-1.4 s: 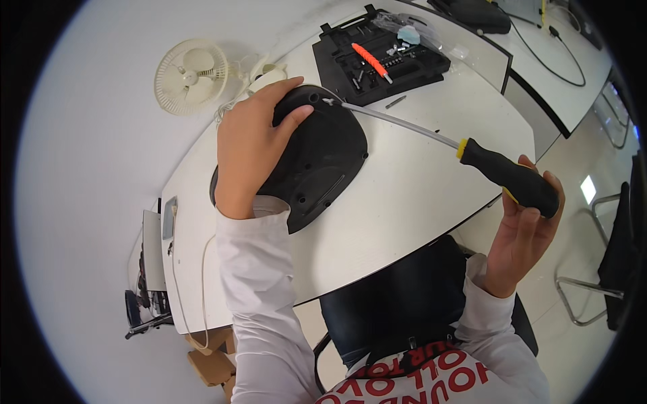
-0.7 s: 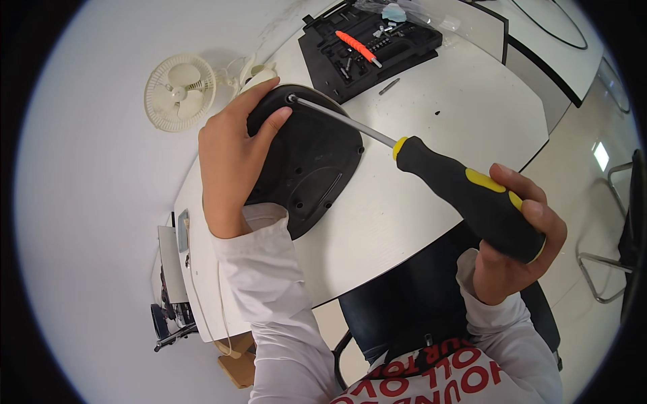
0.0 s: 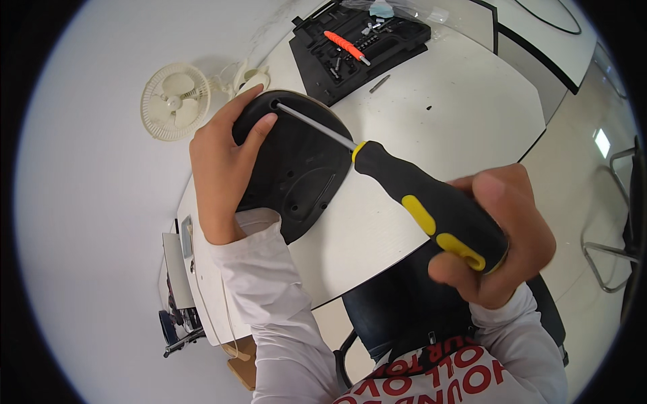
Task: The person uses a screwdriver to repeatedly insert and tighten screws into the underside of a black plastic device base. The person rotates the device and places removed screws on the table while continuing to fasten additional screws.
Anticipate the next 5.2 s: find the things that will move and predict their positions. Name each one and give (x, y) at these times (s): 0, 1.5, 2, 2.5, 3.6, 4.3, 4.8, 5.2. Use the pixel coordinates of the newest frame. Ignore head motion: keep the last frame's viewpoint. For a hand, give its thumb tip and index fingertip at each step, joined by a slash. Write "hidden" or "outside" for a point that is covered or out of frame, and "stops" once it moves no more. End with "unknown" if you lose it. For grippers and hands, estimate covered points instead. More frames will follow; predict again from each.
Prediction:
black and yellow screwdriver: (366, 157) (346, 163) (348, 156) (341, 172) (347, 129) (356, 116) (351, 127) (347, 127)
left hand: (272, 113)/(260, 90) (274, 113)/(261, 91) (273, 116)/(255, 87) (367, 182)/(337, 161) (408, 180)/(396, 157) (409, 156)/(409, 128) (419, 169)/(423, 144) (419, 177)/(432, 164)
right hand: (403, 271)/(461, 187) (393, 274)/(374, 238) (409, 237)/(435, 177) (370, 283)/(420, 187) (411, 251)/(454, 153) (422, 236)/(460, 122) (418, 260)/(462, 150) (432, 225)/(446, 179)

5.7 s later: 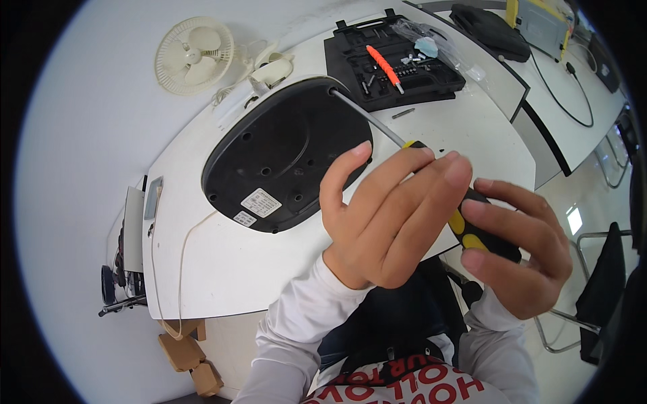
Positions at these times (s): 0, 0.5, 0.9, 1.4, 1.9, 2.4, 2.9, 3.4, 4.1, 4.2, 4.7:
black and yellow screwdriver: (414, 148) (413, 153) (408, 167) (417, 143) (416, 147) (419, 148) (423, 155) (417, 141) (414, 143) (413, 140) (408, 147)
left hand: (438, 195)/(450, 159) (432, 186)/(449, 158) (439, 200)/(449, 183) (438, 193)/(453, 168) (454, 194)/(452, 182) (455, 186)/(466, 164) (457, 189)/(461, 174) (468, 194)/(473, 170) (460, 195)/(457, 187) (458, 193)/(461, 184) (459, 207)/(453, 201)
right hand: (448, 257)/(472, 244) (442, 268)/(467, 256) (446, 280)/(502, 239) (471, 230)/(504, 215) (446, 241)/(502, 220) (464, 250)/(555, 198) (458, 237)/(512, 202) (482, 229)/(549, 208) (482, 226)/(551, 201) (480, 236)/(570, 214) (462, 251)/(557, 232)

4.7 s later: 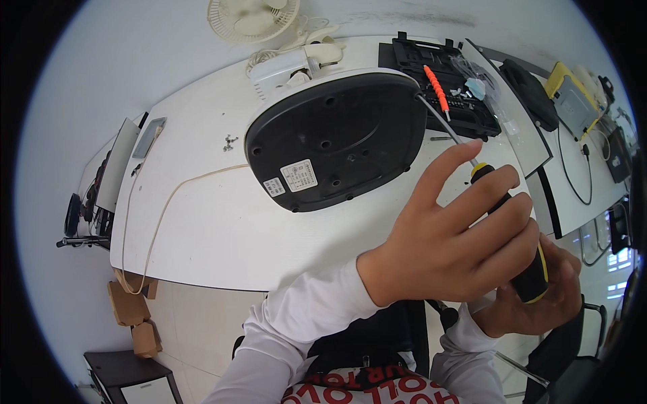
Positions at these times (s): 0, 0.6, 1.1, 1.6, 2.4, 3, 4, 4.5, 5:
black and yellow screwdriver: (482, 173) (481, 174) (476, 174) (484, 177) (493, 181) (493, 241) (480, 284) (442, 297) (460, 279)
small silver screw: hidden hidden hidden (249, 150) (229, 161) (205, 173) (290, 253) (273, 254) (311, 202)
left hand: (512, 233)/(514, 227) (505, 236)/(510, 225) (293, 176)/(270, 149) (198, 149)/(198, 144) (253, 156)/(257, 152) (201, 178)/(199, 174) (280, 259)/(286, 247) (262, 256)/(268, 250) (282, 240)/(275, 208)
right hand: (487, 273)/(573, 267) (492, 273)/(578, 272) (483, 266)/(563, 263) (489, 273)/(532, 211) (495, 259)/(540, 230) (514, 323)/(569, 269) (515, 344)/(563, 274) (483, 352)/(523, 313) (474, 361)/(536, 332)

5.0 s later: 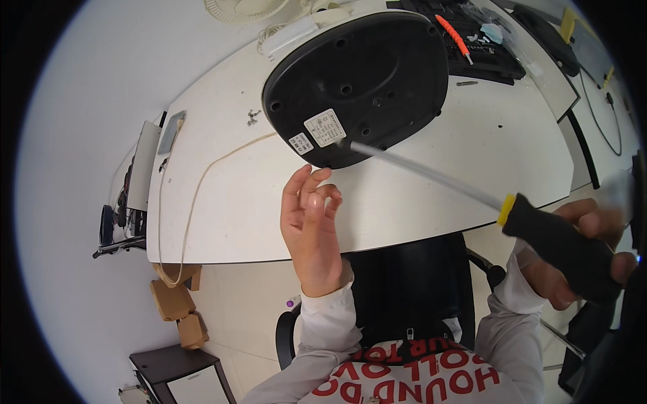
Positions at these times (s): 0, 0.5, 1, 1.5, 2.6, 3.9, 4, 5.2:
black and yellow screwdriver: (514, 214) (477, 152) (417, 194) (427, 176) (404, 189) (415, 190) (415, 190) (420, 182)
small silver screw: (341, 142) (346, 90) (342, 91) (347, 86) hidden hidden hidden hidden
left hand: (317, 197)/(306, 167) (332, 185)/(299, 159) (323, 176)/(293, 153) (324, 158)/(303, 138) (409, 246)/(407, 246) (436, 243)/(417, 238) (430, 241)/(415, 234) (430, 239)/(416, 233)
right hand: (532, 316)/(601, 269) (499, 236)/(568, 219) (433, 276)/(447, 323) (443, 292)/(485, 310) (424, 311)/(421, 326) (435, 281)/(432, 303) (434, 279)/(429, 303) (434, 274)/(430, 294)

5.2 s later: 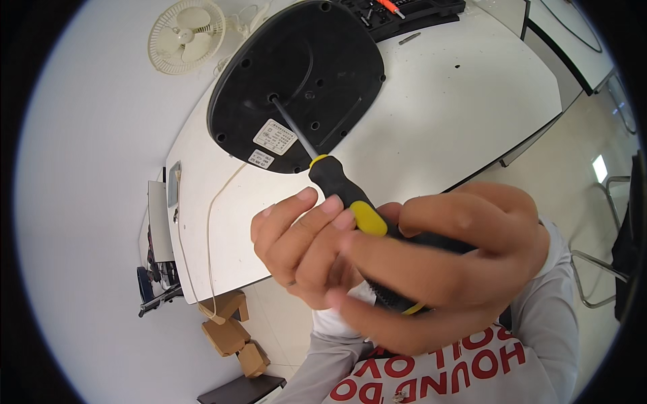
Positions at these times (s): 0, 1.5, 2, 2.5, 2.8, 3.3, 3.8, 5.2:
left hand: (373, 217)/(338, 218) (397, 222)/(330, 216) (375, 223)/(358, 187) (378, 209)/(364, 192) (374, 223)/(349, 218) (388, 213)/(366, 200) (385, 203)/(359, 183) (387, 211)/(369, 200)
right hand: (376, 254)/(357, 278) (389, 268)/(392, 288) (390, 267)/(394, 273) (405, 247)/(388, 265) (386, 270)/(362, 293) (386, 264)/(369, 301) (385, 298)/(364, 347) (411, 293)/(392, 335)

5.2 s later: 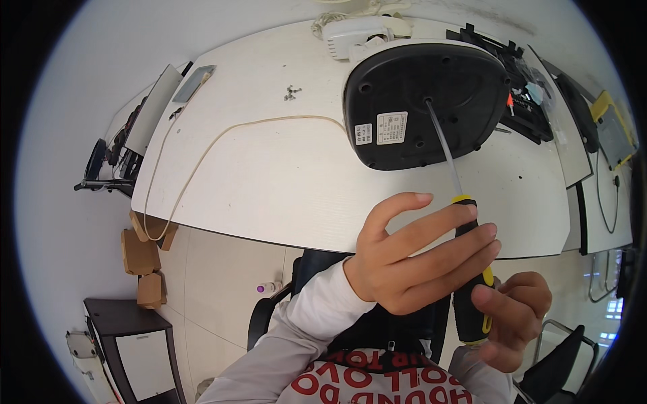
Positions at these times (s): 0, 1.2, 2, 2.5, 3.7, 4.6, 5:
black and yellow screwdriver: (464, 204) (489, 231) (555, 217) (556, 224) (545, 214) (530, 231) (520, 214)
small silver screw: hidden (287, 99) (288, 97) (286, 99) (279, 111) (284, 107) (352, 166)
left hand: (464, 256)/(484, 246) (285, 102)/(283, 96) (287, 98)/(287, 98) (287, 102)/(283, 101) (276, 106)/(275, 103) (278, 105)/(275, 100) (345, 167)/(347, 153)
right hand: (459, 326)/(475, 352) (459, 327)/(488, 296) (591, 289)/(594, 244) (590, 302)/(597, 251) (593, 284)/(590, 231) (595, 298)/(590, 231) (598, 260)/(575, 200)

